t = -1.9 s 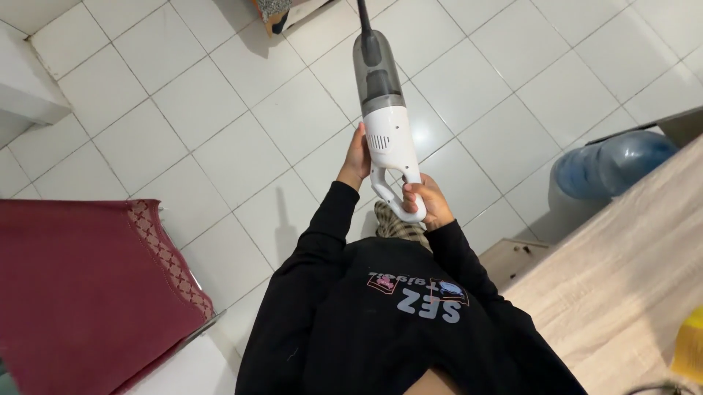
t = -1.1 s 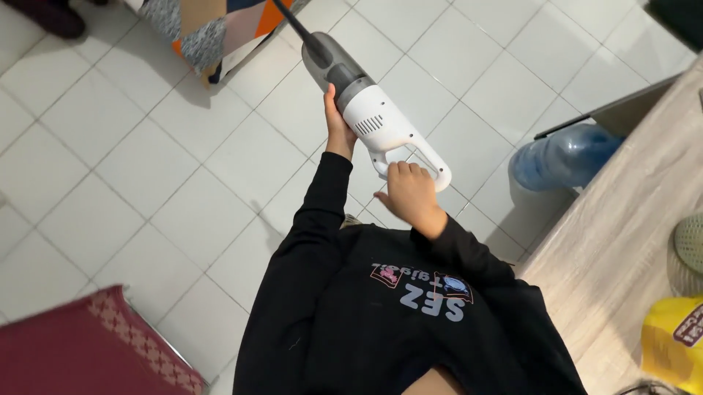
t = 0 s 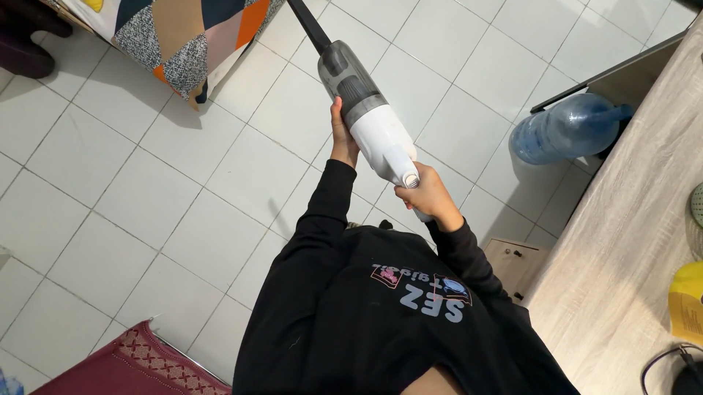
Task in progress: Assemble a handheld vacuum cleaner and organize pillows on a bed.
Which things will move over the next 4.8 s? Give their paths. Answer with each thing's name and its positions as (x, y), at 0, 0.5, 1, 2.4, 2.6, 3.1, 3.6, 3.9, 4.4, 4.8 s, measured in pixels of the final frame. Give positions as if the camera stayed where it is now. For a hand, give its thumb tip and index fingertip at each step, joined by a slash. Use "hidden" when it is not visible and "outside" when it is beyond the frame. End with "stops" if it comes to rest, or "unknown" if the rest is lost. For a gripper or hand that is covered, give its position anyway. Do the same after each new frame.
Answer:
white handheld vacuum body: (384, 138) (383, 140) (382, 139) (399, 156) (396, 153) (386, 154) (384, 156) (382, 159) (379, 161) (389, 146)
left hand: (336, 97)/(354, 92) (336, 98)/(352, 93) (335, 99)/(348, 94) (339, 87)/(351, 87) (326, 91)/(353, 84) (330, 103)/(370, 90) (336, 113)/(374, 95) (334, 118)/(372, 98) (330, 124)/(370, 102) (347, 111)/(356, 94)
right hand: (399, 190)/(398, 179) (398, 189)/(397, 178) (401, 189)/(399, 175) (413, 214)/(417, 197) (412, 215)/(417, 184) (406, 220)/(404, 207) (404, 217)/(399, 203) (400, 218)/(396, 202) (398, 217)/(391, 200) (397, 205)/(397, 189)

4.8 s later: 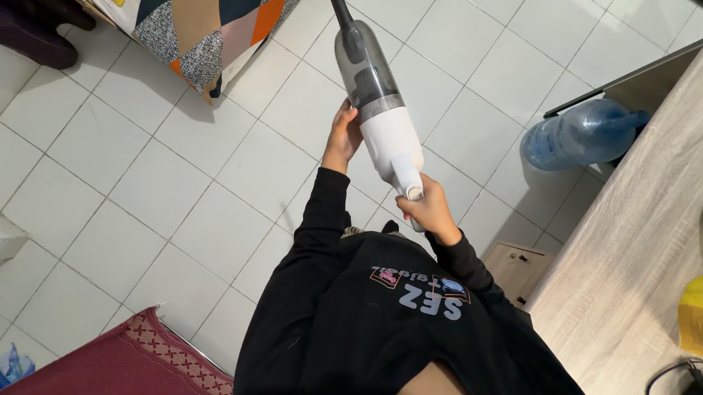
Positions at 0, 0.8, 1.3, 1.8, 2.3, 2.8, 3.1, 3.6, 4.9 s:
white handheld vacuum body: (392, 143) (385, 142) (377, 142) (370, 140) (354, 113) (284, 8) outside outside outside
grey vacuum dust cup with nozzle: (365, 66) (359, 66) (349, 69) (334, 68) (310, 41) outside outside outside outside
left hand: (352, 107)/(362, 92) (360, 99)/(354, 84) (352, 104)/(344, 87) (342, 100)/(328, 81) (321, 83)/(322, 84) (241, 25)/(260, 12) outside outside outside
right hand: (398, 201)/(398, 186) (390, 203)/(387, 189) (383, 198)/(383, 184) (382, 193)/(383, 184) (369, 161)/(367, 153) (313, 70)/(311, 61) outside outside outside

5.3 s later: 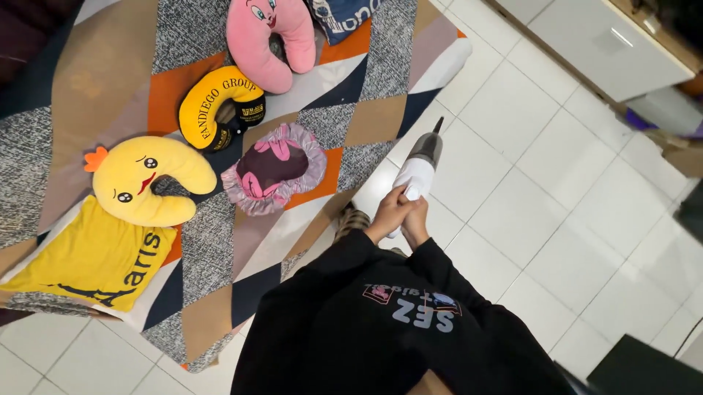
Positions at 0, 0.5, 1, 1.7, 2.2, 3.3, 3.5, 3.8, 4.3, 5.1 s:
white handheld vacuum body: (414, 178) (420, 99) (392, 79) (349, 95) (346, 100) (332, 114) stops
grey vacuum dust cup with nozzle: (426, 149) (442, 71) (413, 43) (367, 57) (365, 64) stops
pink and purple frilled cushion: (275, 167) (275, 167) (275, 167) (275, 167) (275, 167) (286, 154) (289, 158) (284, 149) (318, 74) (334, 96)
left hand: (418, 200)/(408, 183) (413, 120)/(404, 114) (386, 107)/(379, 100) (350, 123)/(340, 120) (345, 123)/(336, 120) (291, 163)/(293, 181) (294, 158)/(295, 167) (288, 155)/(286, 162) (316, 86)/(302, 87) (334, 98)/(328, 105)
right hand: (403, 194)/(402, 191) (409, 129)/(404, 119) (388, 115)/(388, 111) (374, 104)/(359, 92) (371, 113)/(356, 100) (293, 141)/(276, 118) (298, 144)/(287, 125) (296, 139)/(291, 124) (338, 79)/(341, 62) (356, 80)/(355, 69)

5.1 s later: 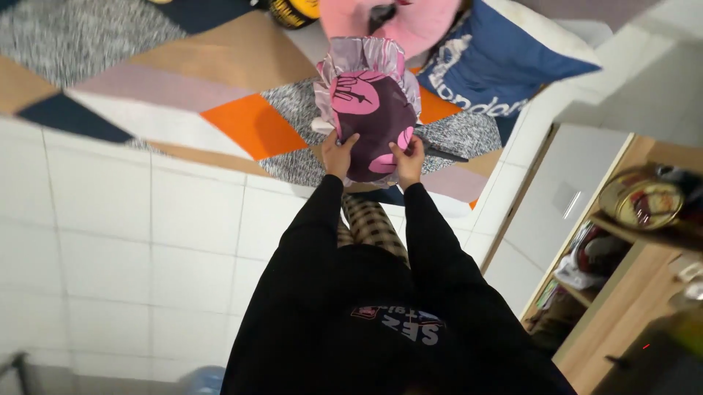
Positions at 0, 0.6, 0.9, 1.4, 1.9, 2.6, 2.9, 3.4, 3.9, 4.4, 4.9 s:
pink and purple frilled cushion: (369, 113) (231, 195) (232, 224) (237, 218) (233, 209) (201, 212) stops
yellow and black neck pillow: (292, 10) (292, 10) (292, 10) (292, 10) (292, 10) (292, 10) (292, 10) outside outside (246, 20) (187, 188)
left hand: (356, 134)/(347, 126) (231, 235)/(200, 241) (232, 258)/(206, 269) (220, 252)/(196, 265) (203, 244)/(185, 253) (193, 205)/(159, 200) (218, 112)/(187, 89) (280, 1)/outside unknown
right hand: (392, 144)/(405, 135) (250, 208)/(245, 185) (240, 235)/(230, 217) (228, 230)/(216, 214) (210, 224)/(194, 208) (210, 174)/(206, 150) (261, 73)/(267, 47) (320, 4)/outside outside (269, 26)/outside (188, 177)/(158, 146)

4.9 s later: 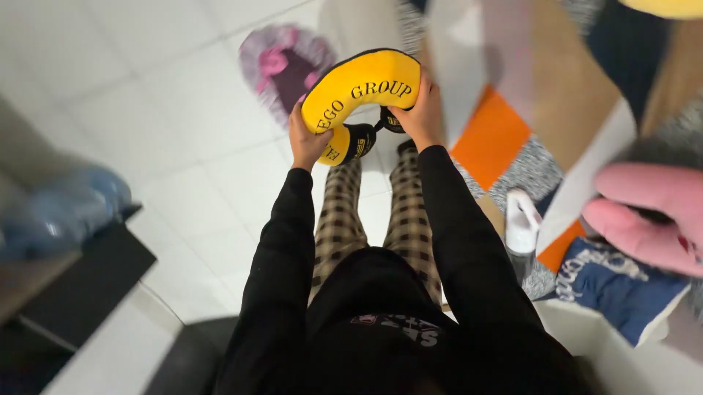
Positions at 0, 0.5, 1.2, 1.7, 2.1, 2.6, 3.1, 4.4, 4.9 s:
yellow and black neck pillow: (358, 93) (306, 91) (260, 80) stops
pink bunny neck pillow: (652, 214) (652, 214) (652, 214) (652, 214) (652, 214) (661, 214) (629, 212) (308, 125) (304, 118)
left hand: (329, 128)/(302, 101) (272, 118)/(239, 101) (313, 117)/(304, 87) (423, 102)/(439, 65) (582, 201)/(627, 187) (651, 214)/outside (629, 207)/(691, 171) (283, 134)/(248, 127) (303, 119)/(288, 107)
right hand: (390, 105)/(424, 63) (321, 97)/(334, 56) (316, 107)/(315, 71) (433, 101)/(474, 79) (597, 219)/(641, 234) (619, 236)/(663, 261) (618, 235)/(648, 258) (339, 108)/(343, 91) (305, 117)/(301, 97)

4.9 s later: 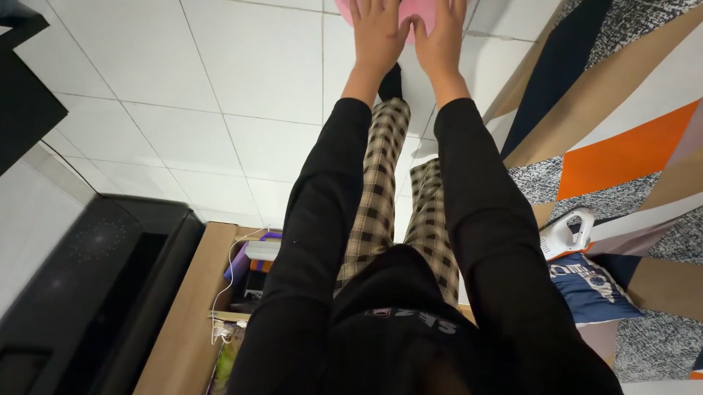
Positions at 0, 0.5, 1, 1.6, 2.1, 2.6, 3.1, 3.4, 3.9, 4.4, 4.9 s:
pink bunny neck pillow: (404, 13) outside stops
blue and white London pillow: (588, 290) (588, 290) (588, 290) (588, 290) (551, 294) (568, 318) (698, 378) outside (440, 48) outside outside
left hand: (411, 18)/outside (497, 55)/(520, 9) (614, 265)/(672, 275) (564, 303)/(593, 323) (555, 282)/(586, 303) (567, 302)/(592, 313) (680, 348)/outside (629, 261)/(702, 288) (403, 57)/(424, 25) (427, 35)/outside (646, 70)/outside
right hand: (414, 15)/outside (506, 58)/(553, 29) (613, 275)/(649, 292) (529, 299)/(540, 321) (542, 287)/(559, 302) (554, 317)/(570, 322) (662, 372)/(695, 386) (666, 292)/(701, 299) (463, 64)/(467, 39) (433, 32)/outside (662, 83)/outside

